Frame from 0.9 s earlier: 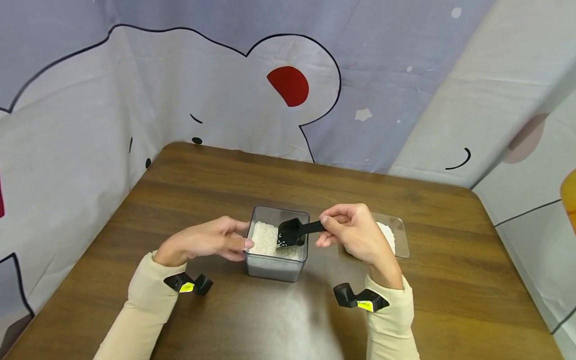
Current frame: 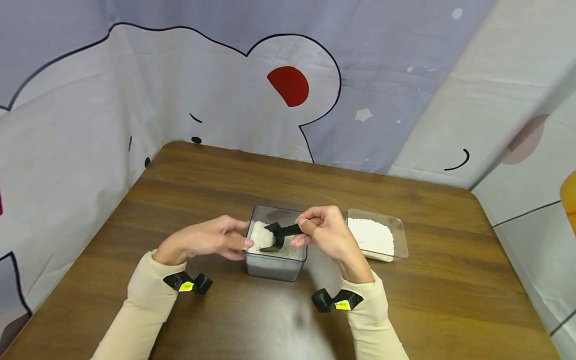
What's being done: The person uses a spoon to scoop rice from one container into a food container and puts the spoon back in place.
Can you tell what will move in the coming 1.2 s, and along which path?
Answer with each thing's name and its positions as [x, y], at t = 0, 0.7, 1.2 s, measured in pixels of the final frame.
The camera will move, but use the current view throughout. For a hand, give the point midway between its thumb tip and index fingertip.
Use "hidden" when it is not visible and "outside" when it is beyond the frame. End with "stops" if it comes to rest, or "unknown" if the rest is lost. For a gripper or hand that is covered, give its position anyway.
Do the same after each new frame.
black plastic scoop: [280, 233] [287, 223] [300, 221]
right hand: [294, 222] [310, 217] [323, 216]

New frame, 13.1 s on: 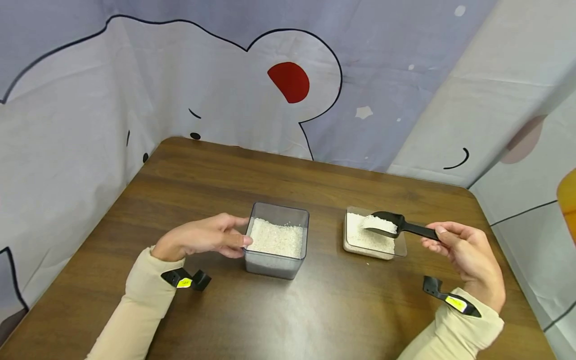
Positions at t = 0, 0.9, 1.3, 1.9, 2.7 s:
black plastic scoop: [400, 224] [418, 238] [419, 240] [404, 214] [306, 225]
right hand: [426, 228] [441, 238] [443, 238] [432, 223] [330, 216]

